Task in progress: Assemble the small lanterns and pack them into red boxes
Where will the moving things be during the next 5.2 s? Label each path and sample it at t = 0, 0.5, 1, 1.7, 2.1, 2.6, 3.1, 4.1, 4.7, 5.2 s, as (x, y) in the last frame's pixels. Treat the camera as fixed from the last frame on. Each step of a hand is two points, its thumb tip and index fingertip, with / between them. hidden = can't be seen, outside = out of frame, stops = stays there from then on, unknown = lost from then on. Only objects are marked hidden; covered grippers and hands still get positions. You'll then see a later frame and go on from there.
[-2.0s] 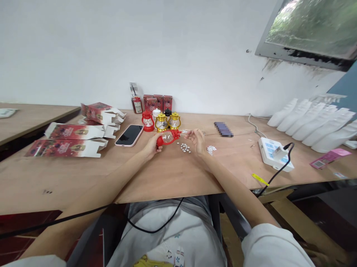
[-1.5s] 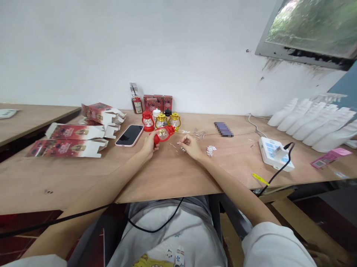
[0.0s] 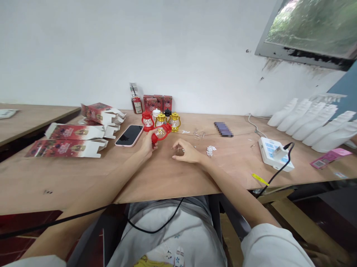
red mini lantern: (161, 133) (162, 134) (164, 138) (167, 141) (167, 142) (167, 142) (168, 141) (169, 139) (173, 137) (172, 138)
left hand: (157, 130)/(157, 132) (158, 130)/(159, 133) (162, 133)/(160, 136) (165, 135)/(159, 138) (164, 135)/(160, 138) (164, 136)/(160, 140) (161, 136)/(161, 138) (159, 134)/(161, 137) (169, 138)/(163, 135) (172, 145)/(164, 138)
right hand: (173, 158)/(174, 150) (172, 162)/(170, 149) (177, 148)/(177, 133) (178, 148)/(177, 137) (178, 148)/(177, 136) (178, 149)/(177, 138) (178, 148)/(177, 138) (176, 148)/(175, 135) (184, 142)/(180, 133) (181, 144)/(172, 141)

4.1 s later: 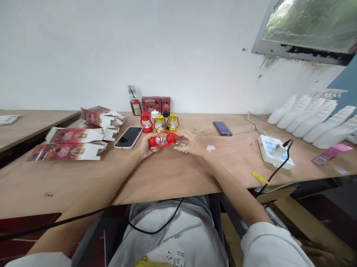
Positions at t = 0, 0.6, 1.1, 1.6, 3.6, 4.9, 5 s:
red mini lantern: (162, 139) (168, 137) (167, 138) (164, 135) (161, 131) stops
red cardboard lantern box: (75, 136) (75, 136) (75, 136) (75, 136) hidden (142, 133) (142, 136)
left hand: (158, 135)/(160, 138) (168, 139)/(162, 136) (171, 145)/(163, 139) (168, 142)/(162, 140) unknown
right hand: (174, 148)/(174, 136) (183, 142)/(178, 134) (180, 144)/(171, 142) (174, 151)/(165, 149) (168, 156)/(159, 149) (170, 142)/(165, 145) (172, 141)/(169, 145)

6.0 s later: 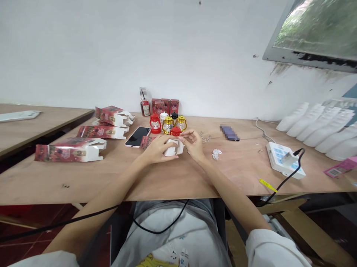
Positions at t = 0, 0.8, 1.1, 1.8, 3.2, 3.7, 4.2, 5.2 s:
red mini lantern: (176, 133) (176, 133) (176, 133) (176, 133) (176, 133) (179, 136) (173, 132) (165, 126)
red cardboard lantern box: (162, 145) (158, 142) (157, 142) (156, 141) (159, 134) (163, 137) (170, 140) (171, 144)
left hand: (177, 156)/(177, 146) (171, 148)/(172, 141) (172, 149)/(173, 141) (173, 151)/(174, 142) (166, 135)/(151, 115) (170, 141)/(162, 122) (175, 150)/(164, 130) (175, 149)/(164, 122)
right hand: (179, 138)/(184, 135) (175, 144)/(177, 140) (174, 144)/(178, 141) (173, 146)/(177, 142) (177, 141)/(182, 127) (175, 140)/(180, 132) (194, 127)/(177, 129) (171, 134)/(170, 120)

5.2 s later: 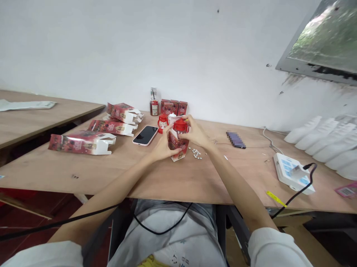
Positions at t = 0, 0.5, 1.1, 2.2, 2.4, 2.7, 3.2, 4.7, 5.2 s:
red cardboard lantern box: (178, 145) (180, 145) (180, 146) (198, 89) (187, 100) (175, 109) stops
left hand: (182, 150)/(173, 123) (181, 149)/(181, 127) (180, 150)/(182, 136) (175, 155)/(177, 136) (174, 160)/(182, 156) unknown
right hand: (180, 136)/(180, 121) (189, 125)/(182, 125) (187, 126)/(177, 124) (197, 99)/(208, 76) (186, 103)/(189, 90) (174, 112)/(173, 102) (172, 107)/(173, 97) (183, 149)/(187, 141) (187, 146)/(188, 147)

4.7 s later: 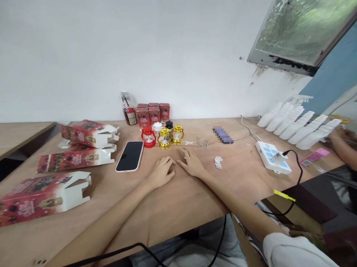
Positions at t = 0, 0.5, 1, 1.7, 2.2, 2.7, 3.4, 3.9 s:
gold mini lantern: (165, 139) (165, 139) (166, 135) (173, 153) (170, 154) (175, 155) (178, 155) (173, 156)
left hand: (172, 171)/(175, 166) (170, 153)/(162, 144) (173, 142)/(159, 137) (166, 149)/(173, 150) (165, 149)/(174, 151) (171, 151)/(176, 153) (171, 152)/(178, 152) (167, 150)/(175, 152)
right hand: (178, 161)/(180, 150) (181, 156)/(182, 155) (182, 158)/(184, 155) (182, 156)/(181, 156) (189, 152)/(180, 151) (182, 158)/(180, 157) (188, 152)/(185, 149) (185, 154)/(184, 151)

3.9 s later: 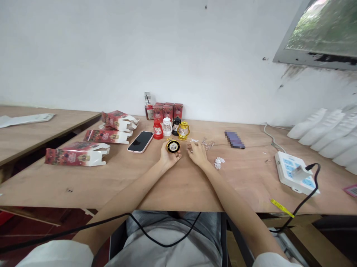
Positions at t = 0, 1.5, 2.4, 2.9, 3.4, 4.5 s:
right hand: (188, 149)/(187, 147) (179, 148)/(177, 145) (188, 156)/(184, 153) (188, 155)/(184, 155) (187, 155)/(181, 155) (182, 155)/(180, 156)

